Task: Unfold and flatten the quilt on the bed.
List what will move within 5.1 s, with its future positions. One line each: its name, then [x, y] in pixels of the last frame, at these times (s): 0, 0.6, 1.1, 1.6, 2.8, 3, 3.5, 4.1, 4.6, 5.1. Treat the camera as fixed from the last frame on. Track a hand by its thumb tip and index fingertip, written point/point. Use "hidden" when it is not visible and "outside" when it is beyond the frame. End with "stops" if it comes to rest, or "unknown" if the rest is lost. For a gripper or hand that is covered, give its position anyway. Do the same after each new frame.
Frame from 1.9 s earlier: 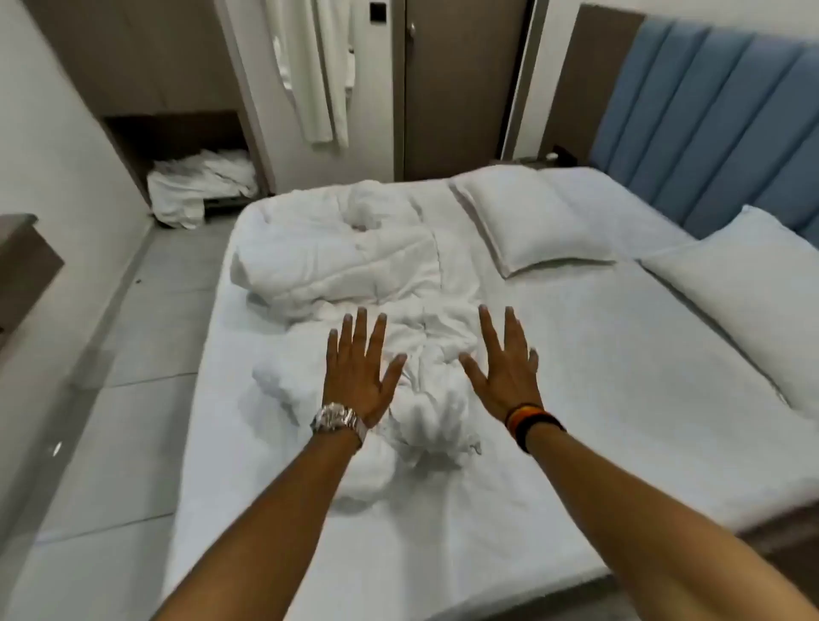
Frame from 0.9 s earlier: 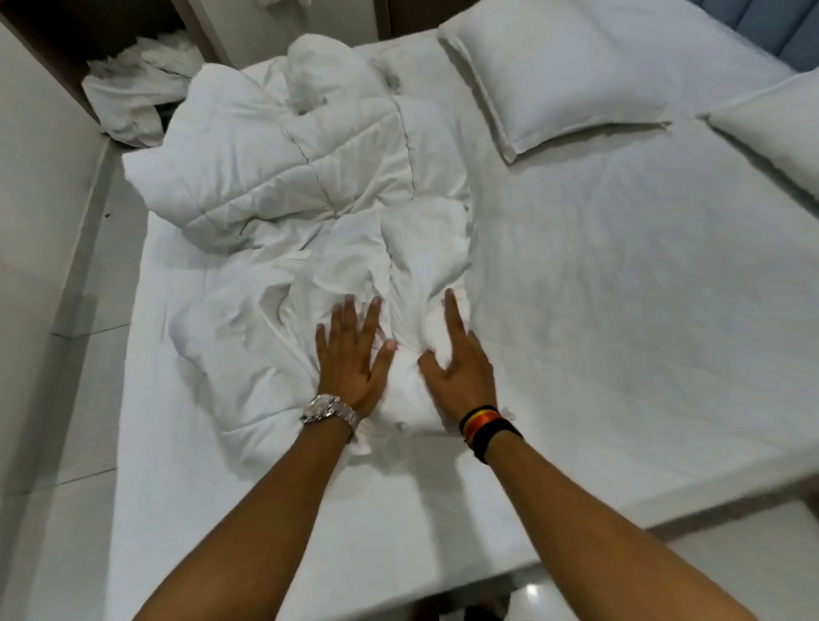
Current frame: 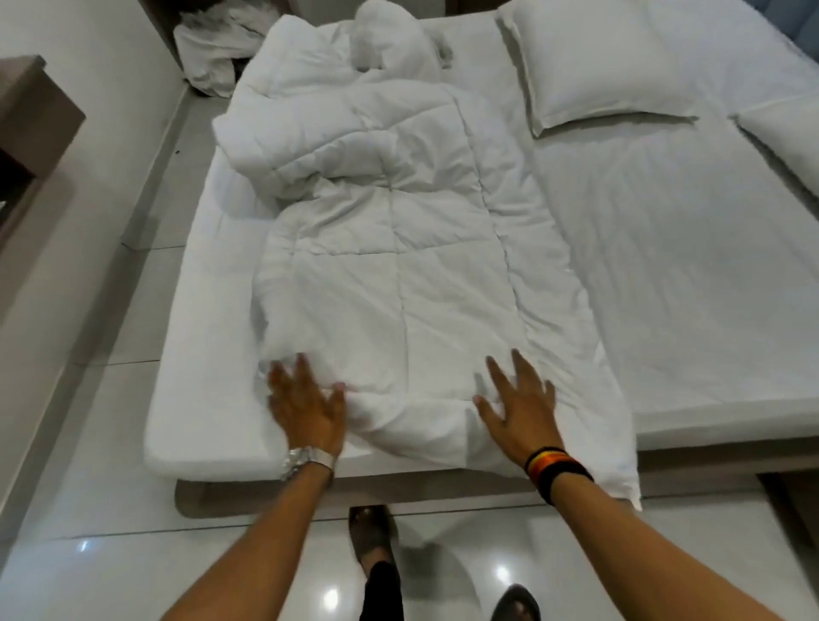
white quilt: [403, 237] [353, 229] [345, 256] [325, 221] [269, 184] [269, 191] [261, 140] [250, 87] [264, 52] [243, 19]
left hand: [342, 379]/[299, 356] [293, 356]/[248, 323] [211, 423]/[173, 426] [260, 318]/[227, 315] [250, 232]/[238, 247] [227, 253]/[217, 266] [199, 137]/[203, 165] [201, 102]/[201, 125] [283, 59]/[287, 68] [241, 6]/[249, 44]
right hand: [478, 396]/[491, 357] [339, 363]/[359, 325] [330, 447]/[346, 408] [294, 342]/[319, 312] [270, 271]/[299, 254] [246, 284]/[277, 269] [233, 162]/[261, 146] [241, 131]/[270, 127] [276, 85]/[305, 79] [272, 37]/[283, 53]

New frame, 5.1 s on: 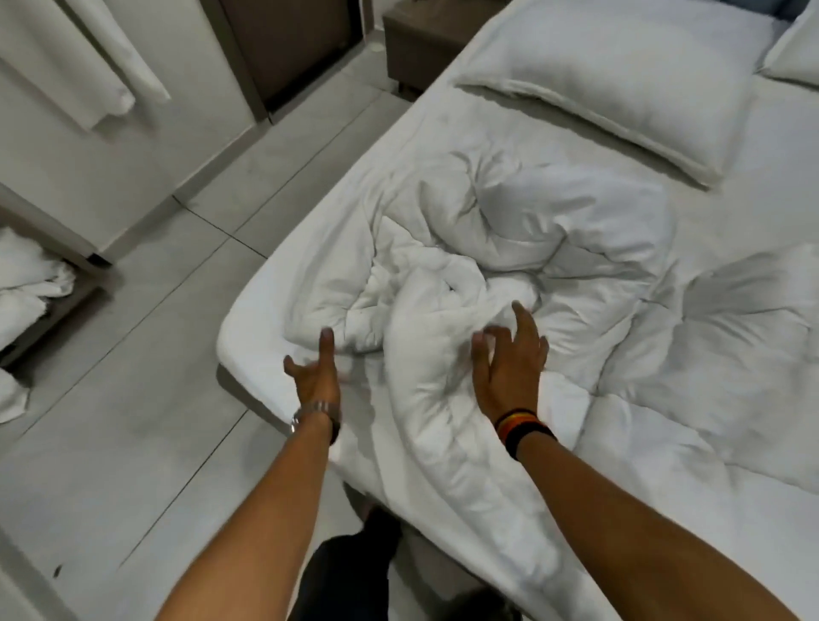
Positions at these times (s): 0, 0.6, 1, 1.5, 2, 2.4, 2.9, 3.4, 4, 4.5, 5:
white quilt: [601, 378] [430, 271] [354, 260] [333, 227] [336, 226] [411, 222] [373, 179] [367, 196] [349, 238] [376, 233] [353, 206]
left hand: [323, 329]/[287, 358] [241, 226]/[229, 239] [221, 238]/[178, 241] [280, 201]/[277, 184] [251, 156]/[247, 132] [363, 124]/[417, 97] [350, 77]/[373, 80] [287, 199]/[322, 207] [252, 234]/[290, 240] [364, 156]/[404, 124] [327, 132]/[360, 120]
right hand: [483, 335]/[485, 336] [336, 310]/[377, 272] [276, 258]/[325, 247] [291, 207]/[327, 204] [267, 178]/[309, 181] [348, 149]/[381, 158] [313, 107]/[345, 125] [251, 237]/[255, 264] [205, 280]/[194, 327] [237, 259]/[205, 317] [195, 241]/[175, 291]

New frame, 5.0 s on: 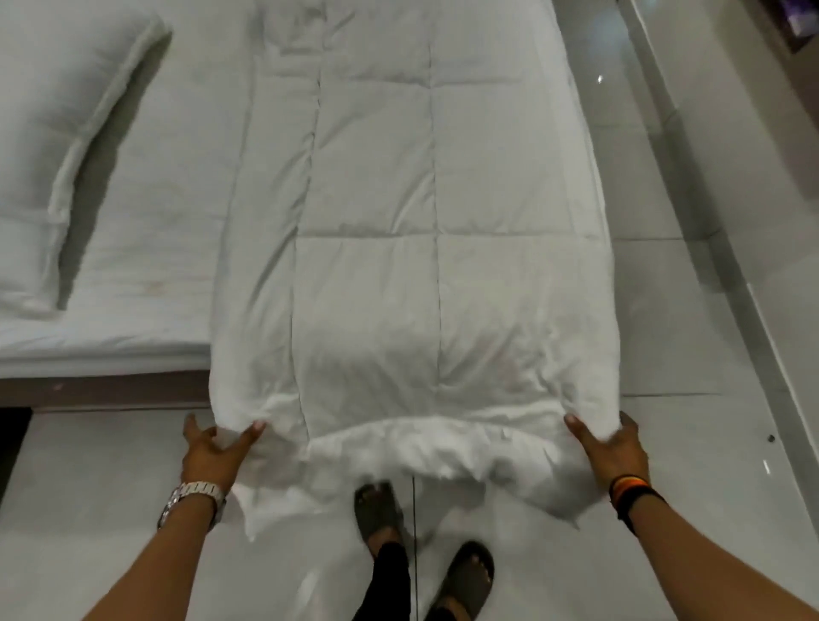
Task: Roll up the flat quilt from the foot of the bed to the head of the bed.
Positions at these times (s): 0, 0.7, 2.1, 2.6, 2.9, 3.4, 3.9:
white quilt: [416, 218] [433, 304] [398, 43] [406, 105] [405, 122] [408, 145] [379, 18]
left hand: [264, 421]/[197, 414] [317, 379]/[295, 413] [230, 143]/[176, 102] [288, 253]/[223, 307] [294, 285]/[231, 301] [248, 304]/[152, 345] [236, 91]/[182, 88]
right hand: [566, 412]/[611, 414] [507, 364]/[551, 401] [538, 95]/[578, 89] [524, 244]/[604, 272] [528, 267]/[597, 268] [556, 295]/[641, 292] [522, 88]/[570, 82]

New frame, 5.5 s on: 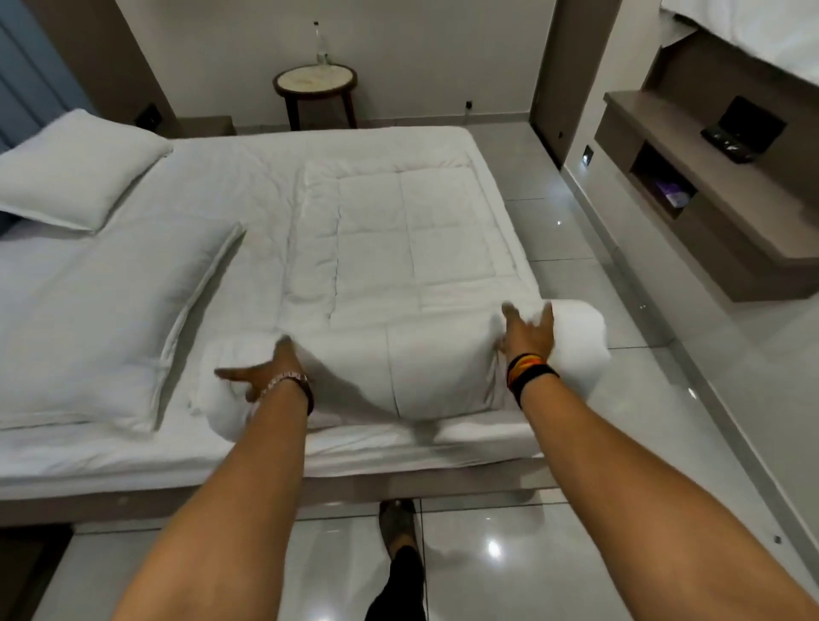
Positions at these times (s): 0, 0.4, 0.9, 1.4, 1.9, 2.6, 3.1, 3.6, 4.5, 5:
white quilt: [403, 327] [397, 268] [391, 278] [406, 377] [394, 280] [396, 277] [384, 264] [392, 268] [403, 283] [400, 282]
left hand: [283, 335]/[223, 374] [324, 325]/[286, 357] [337, 327]/[288, 351] [298, 443]/[272, 486] [317, 251]/[281, 235] [369, 266]/[356, 255] [348, 280]/[294, 301] [343, 298]/[292, 311] [362, 276]/[337, 248] [372, 252]/[357, 236]
right hand: [501, 307]/[544, 304] [467, 306]/[516, 318] [452, 304]/[507, 314] [483, 417]/[553, 421] [475, 250]/[497, 233] [430, 263]/[445, 251] [463, 270]/[516, 303] [461, 276]/[513, 293] [452, 273]/[476, 241] [434, 257]/[448, 236]

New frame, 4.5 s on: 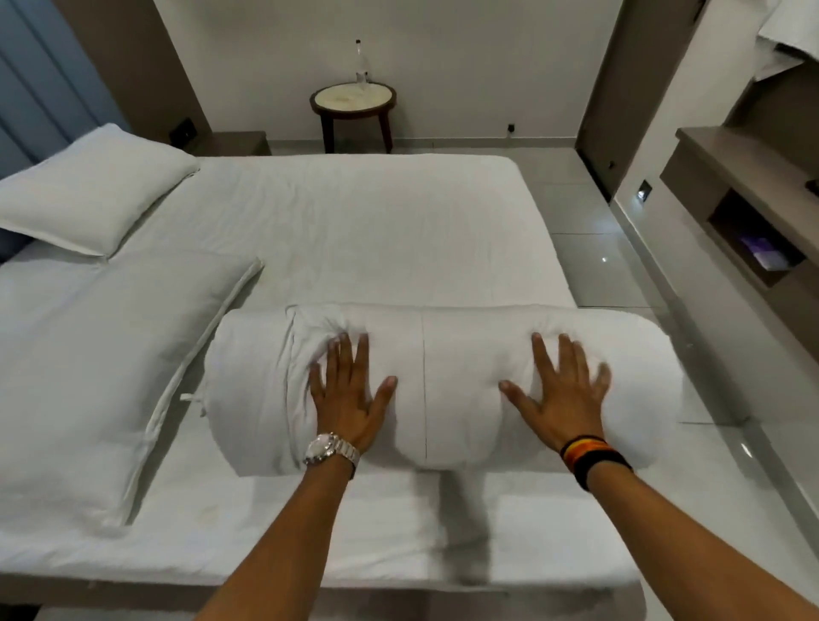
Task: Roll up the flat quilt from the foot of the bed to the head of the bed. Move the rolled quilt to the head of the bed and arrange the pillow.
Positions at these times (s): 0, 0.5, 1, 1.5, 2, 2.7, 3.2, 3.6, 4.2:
white quilt: [442, 388] [431, 333] [426, 314] [437, 332] [438, 327] [233, 252] outside outside outside
left hand: [389, 376]/[360, 335] [402, 311]/[386, 290] [393, 304]/[374, 288] [416, 361]/[373, 399] [422, 359]/[375, 391] [194, 258]/[170, 237] outside outside outside
right hand: [508, 381]/[541, 336] [474, 322]/[493, 297] [469, 268]/[494, 266] [414, 282]/[426, 292] [420, 278]/[418, 291] [340, 224]/[357, 215] [28, 278]/[137, 266] outside outside

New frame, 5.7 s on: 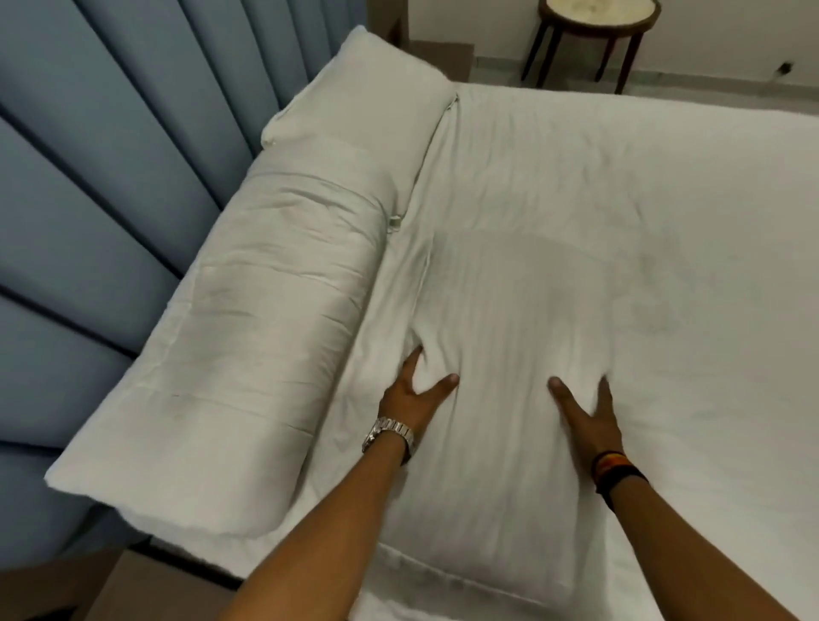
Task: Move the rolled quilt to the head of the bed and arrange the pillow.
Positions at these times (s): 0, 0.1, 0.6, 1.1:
white pillow: [505, 410] [502, 412] [340, 291] [291, 337]
left hand: [461, 374]/[421, 346] [473, 346]/[430, 324] [160, 153]/[156, 136] [163, 268]/[150, 229]
right hand: [556, 382]/[604, 377] [558, 365]/[609, 357] [328, 264]/[435, 227] [171, 245]/[221, 186]

